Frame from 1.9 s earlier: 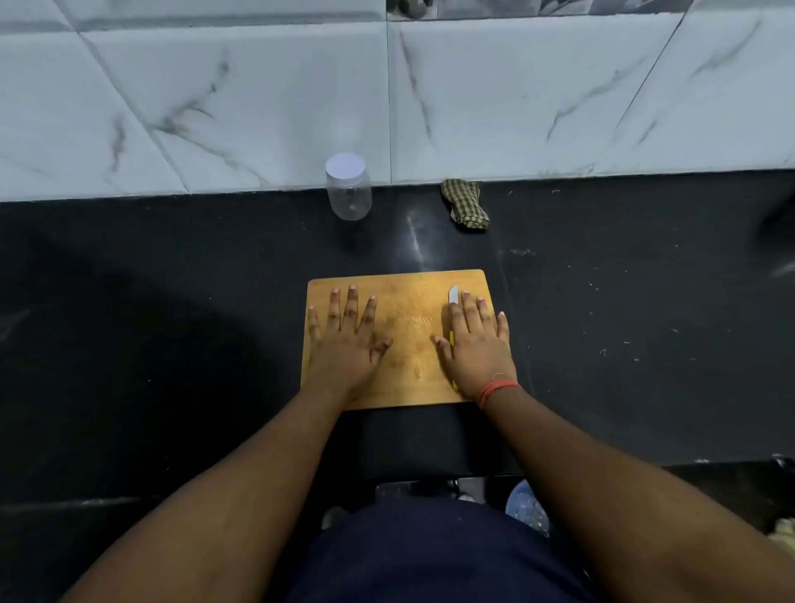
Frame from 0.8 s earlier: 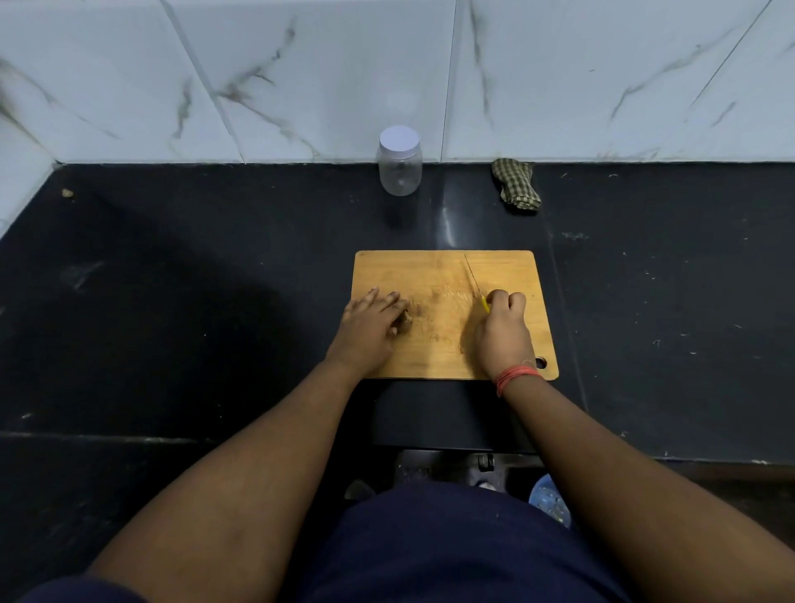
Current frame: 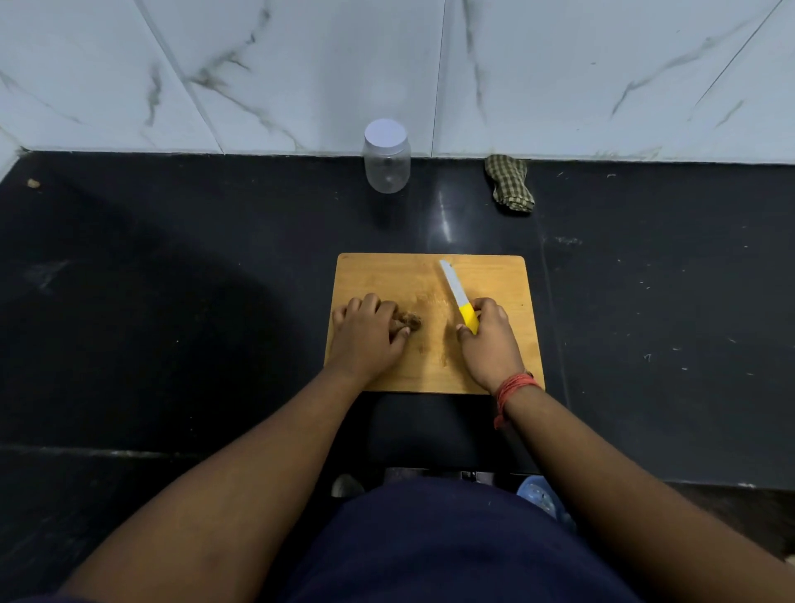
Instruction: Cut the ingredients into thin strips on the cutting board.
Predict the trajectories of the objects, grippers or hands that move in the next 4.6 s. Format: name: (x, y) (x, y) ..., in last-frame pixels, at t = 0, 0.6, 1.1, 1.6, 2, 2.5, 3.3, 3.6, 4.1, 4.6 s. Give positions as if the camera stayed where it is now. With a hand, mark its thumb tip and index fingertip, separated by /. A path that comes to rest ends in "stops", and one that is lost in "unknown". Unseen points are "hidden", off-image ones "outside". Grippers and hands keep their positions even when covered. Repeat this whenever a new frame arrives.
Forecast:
yellow-handled knife: (462, 302) (444, 311) (431, 309) (431, 308) (429, 309) (423, 303) (438, 325) (449, 323) (432, 310) (426, 310)
piece of ginger root: (406, 322) (408, 301) (405, 300) (404, 300) (407, 302) (407, 301) (412, 303) (408, 303) stops
left hand: (407, 325)/(392, 309) (410, 305)/(404, 282) (410, 303)/(400, 281) (409, 305)/(400, 280) (415, 309)/(403, 283) (412, 309)/(404, 287) (414, 308)/(403, 286) (415, 308)/(403, 286) (408, 304)/(399, 283) (407, 305)/(399, 282)
right hand: (462, 320)/(470, 302) (451, 332)/(448, 320) (444, 335)/(434, 318) (443, 335)/(435, 315) (437, 335)/(433, 317) (432, 334)/(433, 323) (445, 344)/(446, 340) (458, 351)/(456, 336) (439, 335)/(434, 331) (439, 335)/(431, 326)

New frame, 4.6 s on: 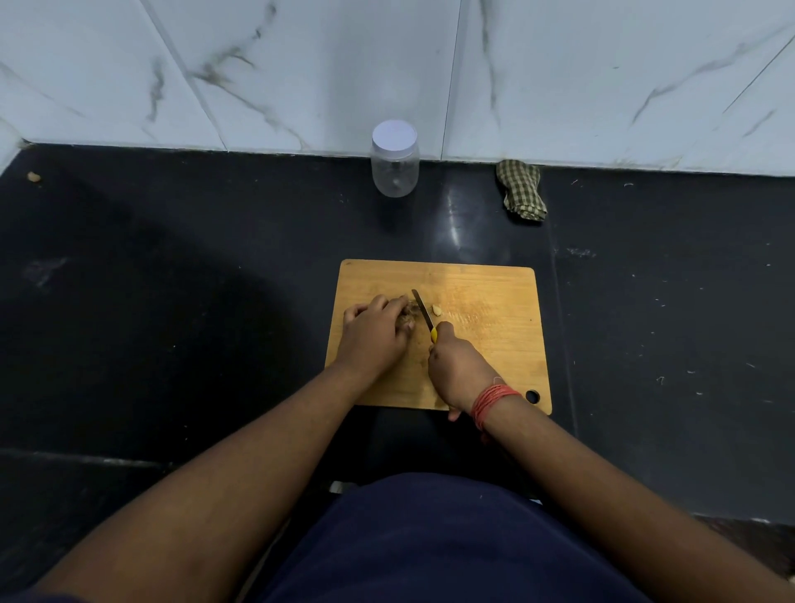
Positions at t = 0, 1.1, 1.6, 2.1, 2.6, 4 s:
yellow-handled knife: (430, 324) (445, 352) (434, 325) (420, 315) (430, 346) (415, 313)
right hand: (443, 352)/(435, 340) (462, 389)/(452, 377) (443, 357)/(435, 351) (413, 350)/(425, 367) (443, 386)/(443, 369) (420, 339)/(410, 342)

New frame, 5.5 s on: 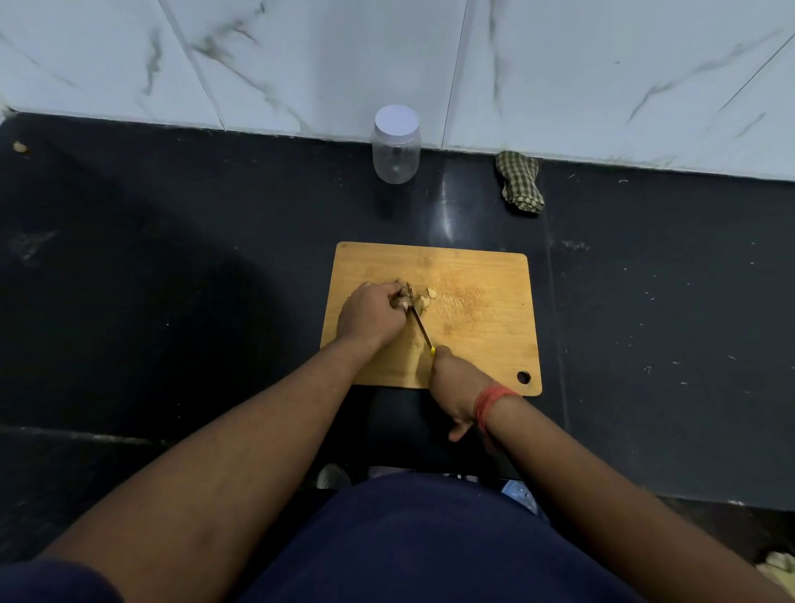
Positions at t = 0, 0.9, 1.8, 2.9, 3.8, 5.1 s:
yellow-handled knife: (425, 336) (419, 305) (437, 331) (417, 307) (414, 305) (430, 322)
right hand: (435, 368)/(434, 357) (428, 344)/(423, 325) (450, 365)/(440, 341) (427, 354)/(422, 330) (433, 353)/(418, 352) (437, 352)/(432, 345)

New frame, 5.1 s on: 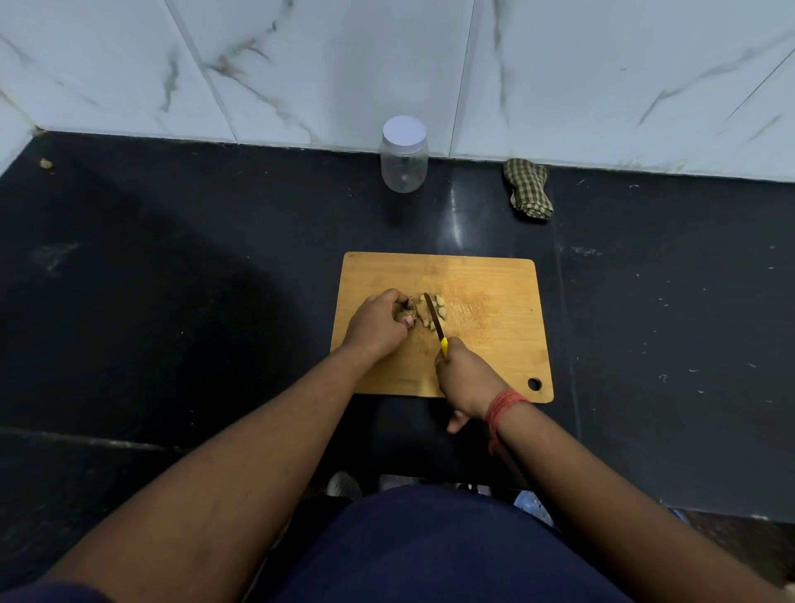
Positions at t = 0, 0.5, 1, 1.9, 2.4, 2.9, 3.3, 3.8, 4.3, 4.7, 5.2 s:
yellow-handled knife: (439, 329) (423, 312) (414, 309) (416, 314) (417, 317) (418, 320) (423, 336) (439, 354) (440, 344) (449, 347) (450, 345)
left hand: (410, 315)/(407, 297) (412, 316)/(405, 298) (410, 314)/(403, 297) (409, 313)/(405, 298) (405, 309)/(401, 293) (407, 311)/(402, 294) (411, 314)/(405, 298) (411, 316)/(408, 300) (403, 321)/(402, 303) (422, 313)/(421, 297) (419, 325)/(415, 315)
right hand: (446, 360)/(440, 352) (426, 341)/(427, 330) (405, 355)/(411, 366) unknown

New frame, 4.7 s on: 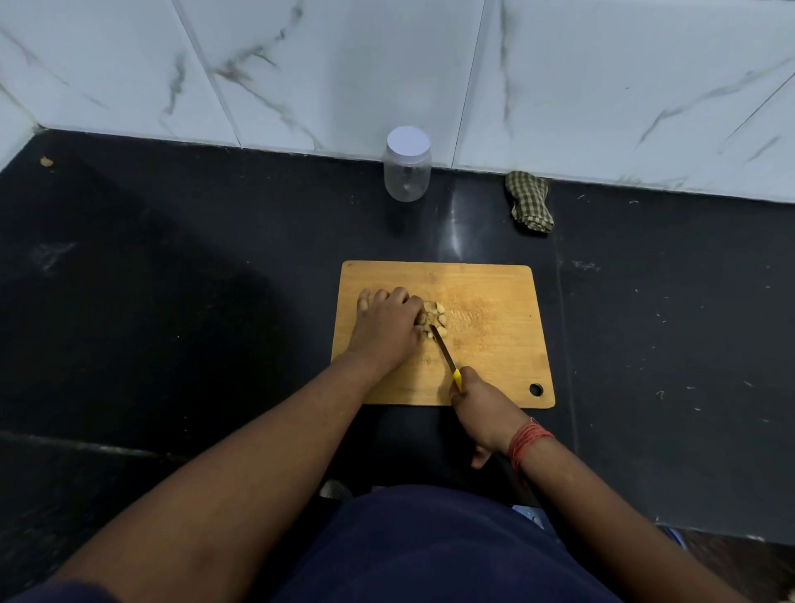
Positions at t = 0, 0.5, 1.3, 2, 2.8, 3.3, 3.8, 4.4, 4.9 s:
yellow-handled knife: (448, 358) (449, 356) (445, 362) (436, 366) (432, 365) (423, 359) (437, 358) (439, 361) (431, 346)
left hand: (422, 323)/(421, 307) (419, 335)/(415, 325) (409, 346)/(403, 338) (411, 344)/(406, 334) (410, 342)/(404, 333) (410, 342)/(405, 336) (413, 337)/(410, 324) (404, 325)/(397, 308) (408, 328)/(406, 319)
right hand: (460, 392)/(450, 384) (459, 388)/(450, 374) (455, 397)/(445, 377) (440, 398)/(433, 393) (440, 396)/(432, 391) (435, 393)/(426, 387) (448, 395)/(436, 376) (450, 395)/(440, 378) (436, 376)/(431, 368)

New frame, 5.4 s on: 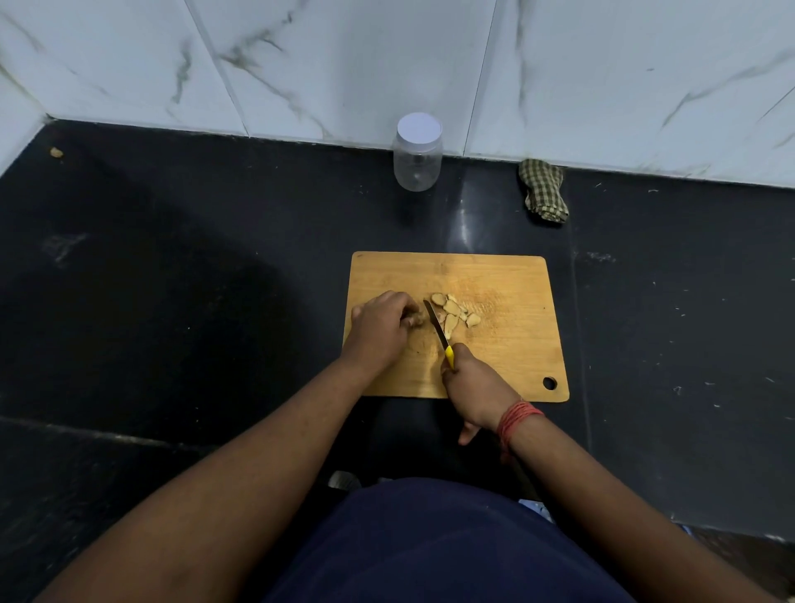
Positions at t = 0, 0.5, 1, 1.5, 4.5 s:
yellow-handled knife: (442, 336) (436, 333) (428, 322) (435, 351) (422, 321)
right hand: (449, 365)/(443, 356) (446, 372)/(443, 359) (437, 363)/(432, 345) (446, 387)/(442, 378) (426, 344)/(429, 332)

